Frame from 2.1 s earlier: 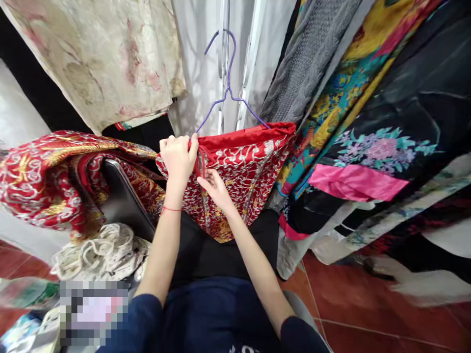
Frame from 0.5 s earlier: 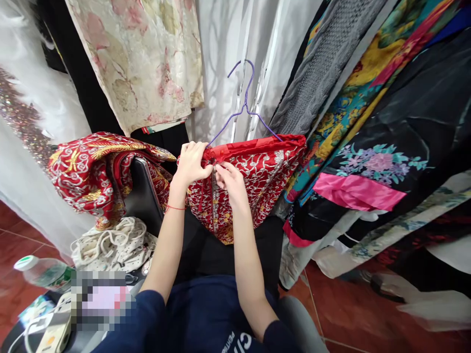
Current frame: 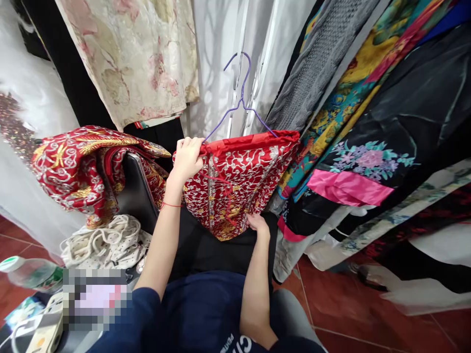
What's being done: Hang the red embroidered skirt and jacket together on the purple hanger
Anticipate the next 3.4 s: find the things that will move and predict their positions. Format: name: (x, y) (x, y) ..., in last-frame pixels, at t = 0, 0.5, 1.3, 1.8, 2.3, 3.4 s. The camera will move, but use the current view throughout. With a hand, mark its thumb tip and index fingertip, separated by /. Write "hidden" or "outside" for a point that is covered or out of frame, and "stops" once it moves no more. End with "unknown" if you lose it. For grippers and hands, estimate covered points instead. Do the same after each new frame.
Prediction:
red embroidered skirt: (235, 181) (243, 177) (242, 179) (236, 181) (233, 181) (228, 216)
left hand: (199, 158)/(207, 145) (208, 139)/(205, 152) (207, 137)/(203, 150) (204, 148)/(202, 146) (180, 142)/(187, 140) (213, 217)/(221, 196)

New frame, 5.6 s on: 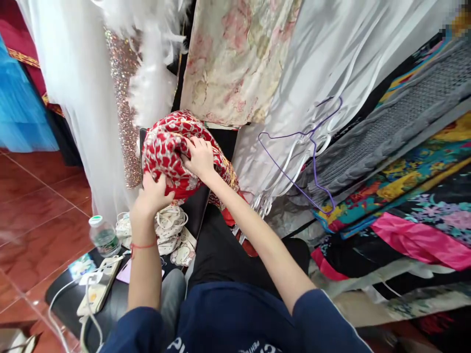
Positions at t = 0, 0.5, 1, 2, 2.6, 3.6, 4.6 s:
red embroidered skirt: (175, 155) (175, 153) (188, 149) (290, 222) (290, 229) (294, 227) (300, 222)
left hand: (173, 191)/(170, 182) (175, 186)/(168, 182) (176, 185)/(164, 174) (295, 183)/(288, 190) (274, 214)/(282, 213) (305, 219)/(295, 215) (292, 184)/(289, 170)
right hand: (180, 149)/(182, 136) (185, 152)/(186, 138) (163, 150)/(152, 146) (305, 198)/(299, 190) (320, 223)/(313, 213) (326, 216)/(320, 213) (361, 215)/(344, 212)

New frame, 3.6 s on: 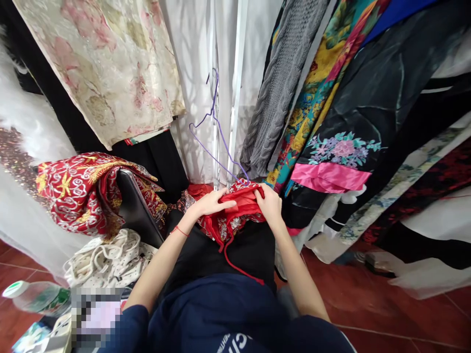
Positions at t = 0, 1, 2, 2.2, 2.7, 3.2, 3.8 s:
red embroidered skirt: (232, 211) (232, 205) (228, 204) (229, 199) (224, 200) (230, 201) (220, 195)
left hand: (233, 201)/(228, 200) (218, 172)/(214, 159) (221, 174)/(218, 176) (222, 173)/(220, 172) (215, 174)/(215, 174) (209, 194)/(199, 178) (177, 158)/(176, 164)
right hand: (257, 189)/(255, 187) (269, 181)/(263, 181) unknown

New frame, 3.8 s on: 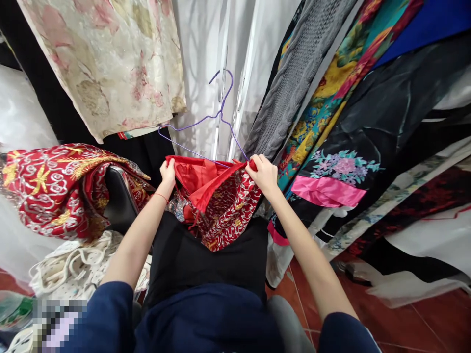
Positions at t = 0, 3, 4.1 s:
red embroidered skirt: (217, 201) (204, 185) (200, 178)
purple wire hanger: (220, 114) (225, 116) (231, 118)
right hand: (250, 164)/(250, 165) (231, 140)/(234, 146) (241, 157)/(236, 140)

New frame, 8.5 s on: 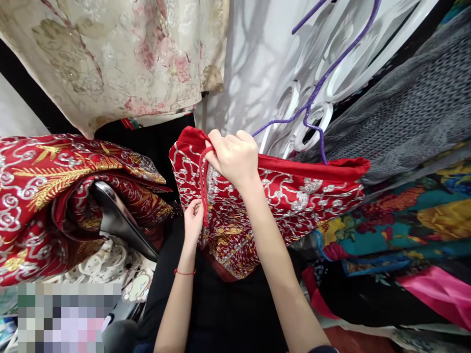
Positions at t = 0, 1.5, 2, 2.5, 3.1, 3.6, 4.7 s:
red embroidered skirt: (254, 201) (257, 201) (264, 201) (261, 204) (261, 205) (263, 207) (256, 204)
left hand: (209, 202)/(205, 206) (209, 197)/(209, 199) (210, 197)/(206, 195) (208, 200)/(205, 199) (204, 202)/(204, 202) (205, 201)/(205, 199) (195, 216)/(201, 222)
right hand: (210, 143)/(206, 138) (210, 141)/(208, 137) (214, 143)/(211, 138) (211, 143)/(209, 140) (213, 143)/(210, 137) (215, 146)/(211, 138) (199, 206)/(194, 215)

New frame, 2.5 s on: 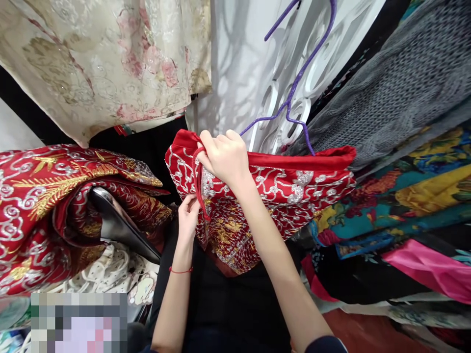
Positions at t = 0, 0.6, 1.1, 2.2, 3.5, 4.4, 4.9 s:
red embroidered skirt: (254, 198) (254, 199) (256, 200) (249, 199) (247, 203) stops
left hand: (204, 199)/(201, 198) (200, 200)/(200, 200) (201, 199)/(201, 198) (192, 214)/(199, 220) (197, 217)/(201, 220) (198, 218)/(195, 228) (196, 209)/(194, 213)
right hand: (202, 144)/(200, 141) (204, 144)/(201, 138) (206, 146)/(202, 139) (195, 204)/(192, 213) (191, 187)/(193, 197) (186, 159)/(193, 176) (190, 167)/(189, 174)

